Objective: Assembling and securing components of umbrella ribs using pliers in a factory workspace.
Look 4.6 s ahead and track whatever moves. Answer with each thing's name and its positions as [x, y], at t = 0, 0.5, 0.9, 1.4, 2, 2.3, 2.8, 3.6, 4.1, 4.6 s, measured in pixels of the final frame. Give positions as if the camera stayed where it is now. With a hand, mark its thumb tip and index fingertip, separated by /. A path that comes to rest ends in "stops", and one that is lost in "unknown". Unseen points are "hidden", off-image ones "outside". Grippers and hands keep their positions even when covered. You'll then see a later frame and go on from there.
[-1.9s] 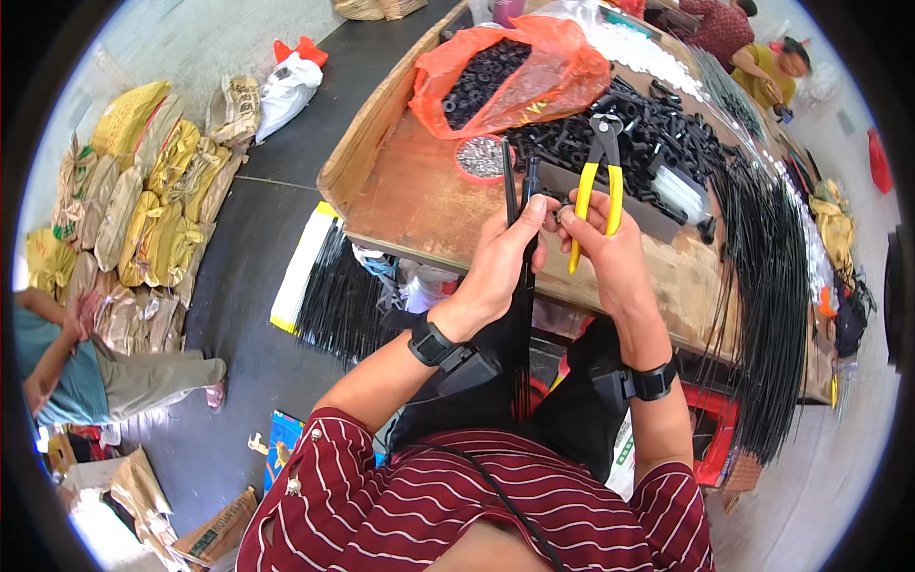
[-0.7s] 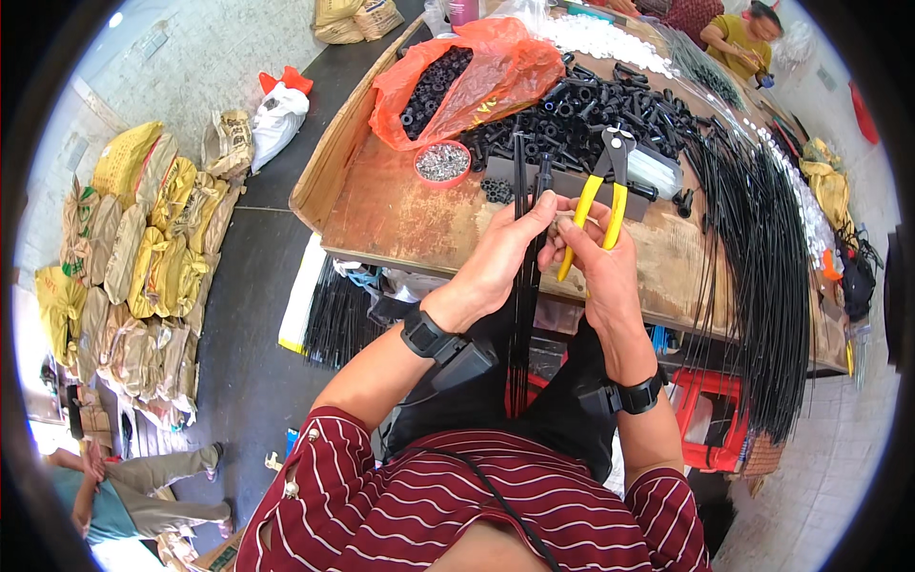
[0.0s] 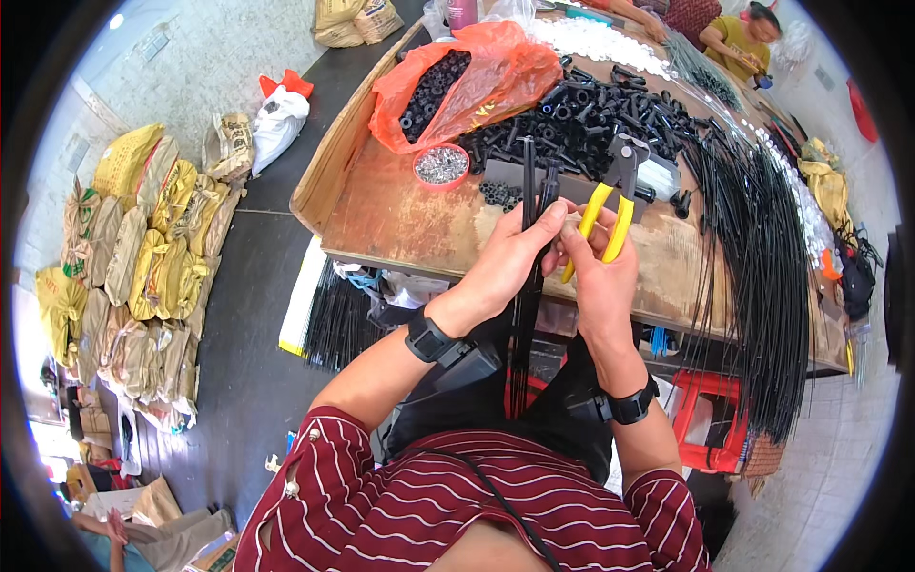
yellow-handled pliers: [612, 197] [616, 197] [613, 202] [605, 218] [604, 274] [599, 277] [615, 279] [609, 291] [611, 292] [646, 262]
left hand: [562, 203]/[581, 213] [569, 208]/[588, 219] [562, 203]/[586, 219] [544, 191]/[580, 220] [558, 195]/[570, 230] [553, 192]/[567, 229] [560, 198]/[573, 244] [553, 189]/[578, 237] [560, 194]/[576, 240] [552, 227]/[560, 246]
right hand: [567, 227]/[570, 206] [574, 227]/[575, 210] [569, 232]/[582, 210] [611, 240]/[595, 250] [618, 281]/[597, 286] [603, 290]/[596, 290] [612, 290]/[625, 307] [606, 298]/[618, 318] [609, 302]/[622, 322] [634, 283]/[645, 276]

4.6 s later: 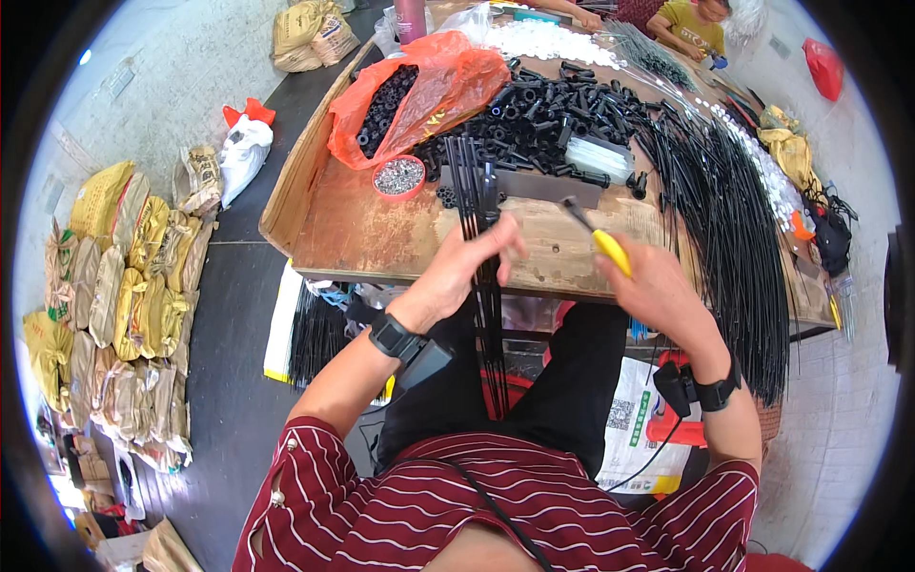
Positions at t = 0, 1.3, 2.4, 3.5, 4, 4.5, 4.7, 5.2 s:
black umbrella rib assembly: [483, 272] [618, 303] [510, 237] [540, 247] [535, 247] [533, 255] [542, 259] [554, 266]
left hand: [510, 219]/[520, 238] [480, 290]/[525, 341] [515, 115]/[543, 122] [560, 160]/[553, 115] [567, 167]/[553, 122] [571, 170]/[566, 130] [580, 162]/[575, 122] [521, 173]/[517, 146]
right hand: [597, 265]/[609, 257] [690, 255]/[668, 273] [526, 173]/[536, 175] [584, 158]/[575, 155] [588, 158]/[578, 158] [603, 153]/[574, 147] [624, 142]/[602, 131] [614, 146]/[608, 156]

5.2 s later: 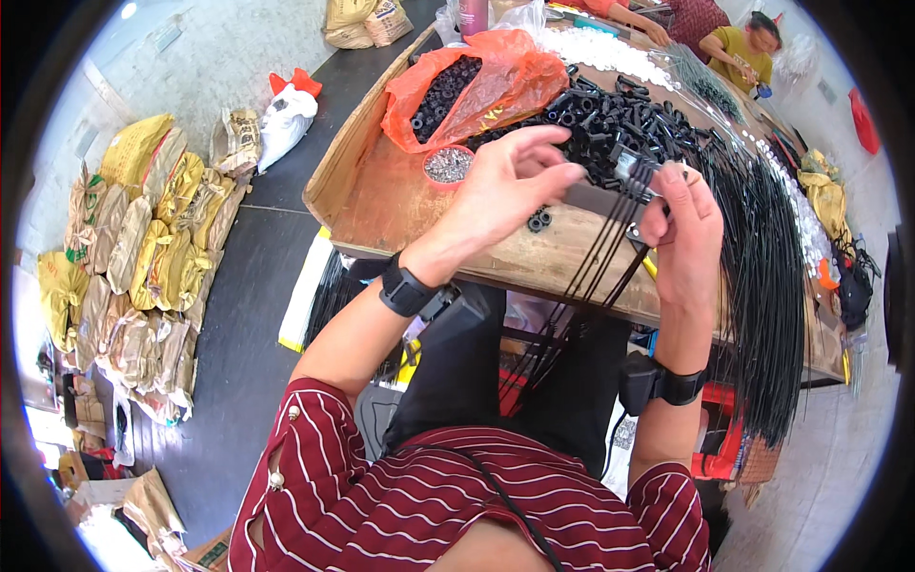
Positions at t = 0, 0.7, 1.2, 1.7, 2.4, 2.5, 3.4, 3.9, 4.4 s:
black umbrella rib assembly: [593, 279] [589, 269] [577, 259] [569, 259] stops
small dark plastic ring: hidden [539, 201] [570, 131] [588, 135] [593, 139] [593, 141] [595, 144] stops
left hand: [573, 182]/[571, 154] [545, 208]/[543, 193] [573, 135]/[593, 125] [567, 149]/[587, 123] [571, 151]/[591, 123] [572, 152]/[593, 128] [584, 150]/[594, 131] [583, 148]/[592, 132] [574, 144]/[595, 138]
right hand: [667, 171]/[659, 179] [658, 154]/[647, 165] [642, 149]/[630, 160] [588, 181]/[584, 176] [587, 182]/[586, 181] [586, 181]/[585, 180] [581, 179]/[586, 182] [582, 182]/[583, 178] [595, 194]/[586, 195]

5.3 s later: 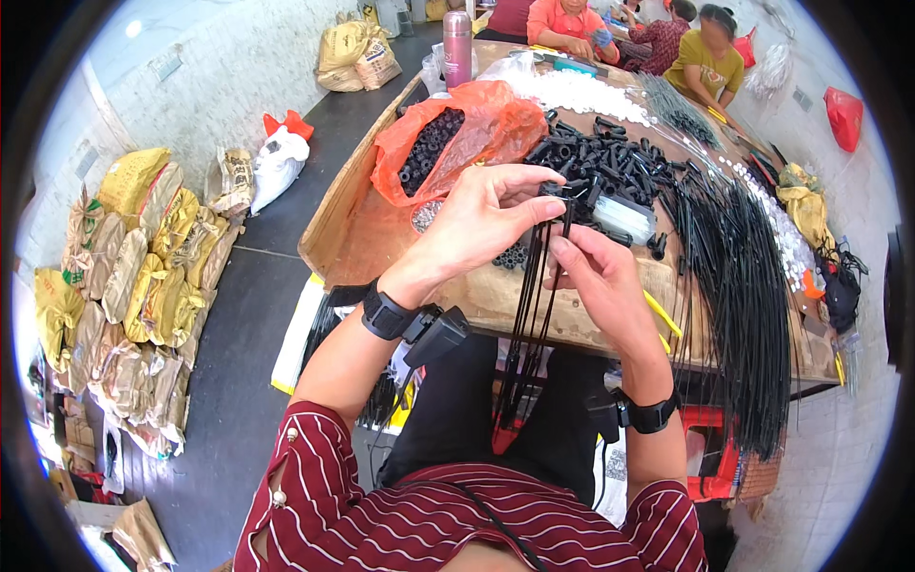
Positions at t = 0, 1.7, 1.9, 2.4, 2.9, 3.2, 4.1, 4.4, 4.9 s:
yellow-handled pliers: [655, 312] [655, 312] [655, 312] [655, 312] [644, 276] [635, 249] [620, 269] [623, 257] [618, 255]
left hand: [557, 210]/[561, 187] [559, 211]/[563, 181] [556, 208]/[557, 179] [591, 222]/[592, 197] [570, 182]/[595, 196] [577, 187]/[598, 193] [577, 187]/[597, 198] [569, 184]/[592, 200] [560, 184]/[584, 200]
right hand: [553, 242]/[544, 240] [538, 249]/[543, 255] [579, 210]/[594, 188] [617, 239]/[604, 243] [633, 283]/[625, 282] [630, 257]/[627, 235] [607, 308]/[605, 265] [631, 283]/[629, 247] [633, 285]/[637, 233]

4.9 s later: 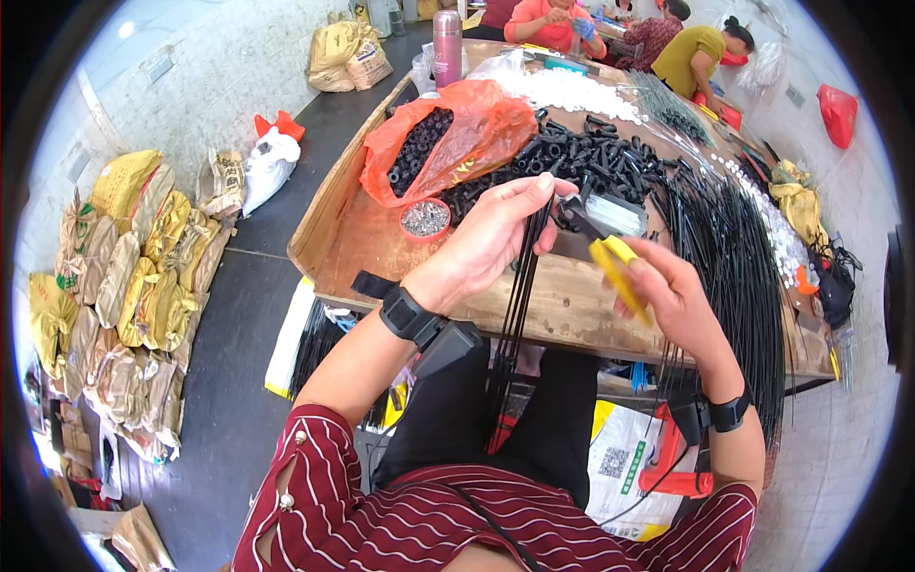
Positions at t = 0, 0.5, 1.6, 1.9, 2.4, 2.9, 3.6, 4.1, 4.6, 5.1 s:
yellow-handled pliers: [606, 253] [607, 242] [601, 253] [538, 238] [428, 202] [434, 189] [457, 178] [461, 171] [464, 180] [484, 172]
black umbrella rib assembly: [516, 309] [515, 308] [503, 312] [452, 309] [398, 312] [399, 309] [417, 309] [435, 307] [440, 304] [449, 299]
left hand: [548, 182]/[573, 198] [550, 179]/[575, 197] [526, 178]/[549, 196] [420, 173]/[456, 189] [356, 207]/[386, 212] [367, 204]/[396, 210] [391, 195]/[418, 203] [414, 185]/[444, 190] [420, 181]/[447, 190] [429, 182]/[465, 186]
right hand: [623, 283]/[627, 231] [625, 277]/[632, 229] [605, 267]/[579, 282] [536, 274]/[544, 260] [444, 220]/[448, 205] [446, 215]/[450, 198] [441, 198]/[444, 190] [457, 194]/[465, 177] [468, 197]/[472, 177] [467, 197]/[466, 178]

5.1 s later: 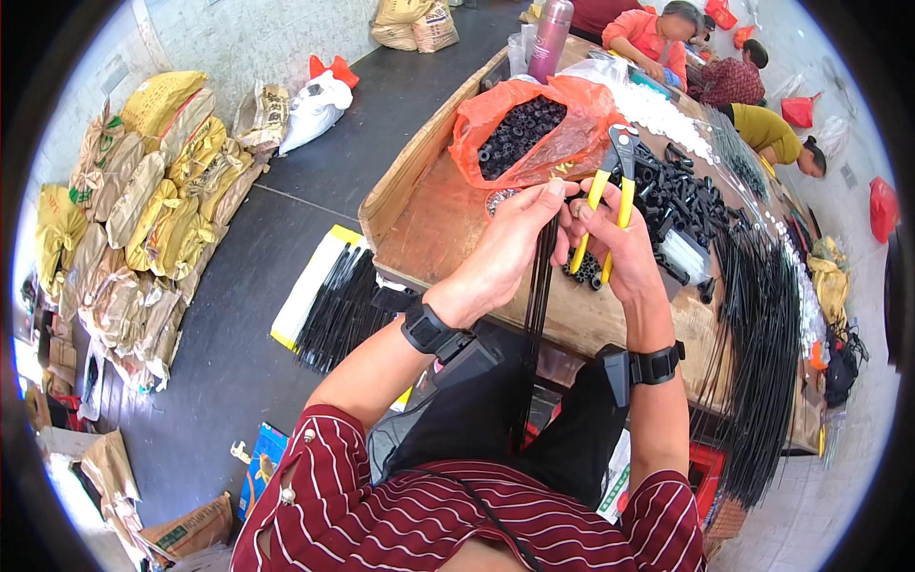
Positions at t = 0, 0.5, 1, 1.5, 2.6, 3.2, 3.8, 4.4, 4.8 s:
yellow-handled pliers: [610, 190] [592, 183] [624, 180] [627, 192] [628, 194] [632, 198] [634, 266] [640, 262] [641, 259]
black umbrella rib assembly: [536, 307] [526, 316] [537, 313] [545, 316] [546, 315] [542, 315] [544, 323] [547, 328] [545, 332]
left hand: [553, 183]/[578, 194] [546, 185]/[560, 191] [553, 179]/[577, 186] [573, 184]/[597, 187] [567, 180]/[597, 195] [568, 178]/[601, 200] [580, 187]/[601, 222] [586, 187]/[602, 224] [587, 191]/[608, 231]
right hand: [581, 207]/[578, 185] [573, 203]/[585, 181] [591, 198]/[596, 178] [590, 195]/[590, 185] [591, 203]/[587, 187] [621, 203]/[607, 196] [638, 260]/[623, 277] [643, 267]/[644, 272] [648, 272]/[644, 267]

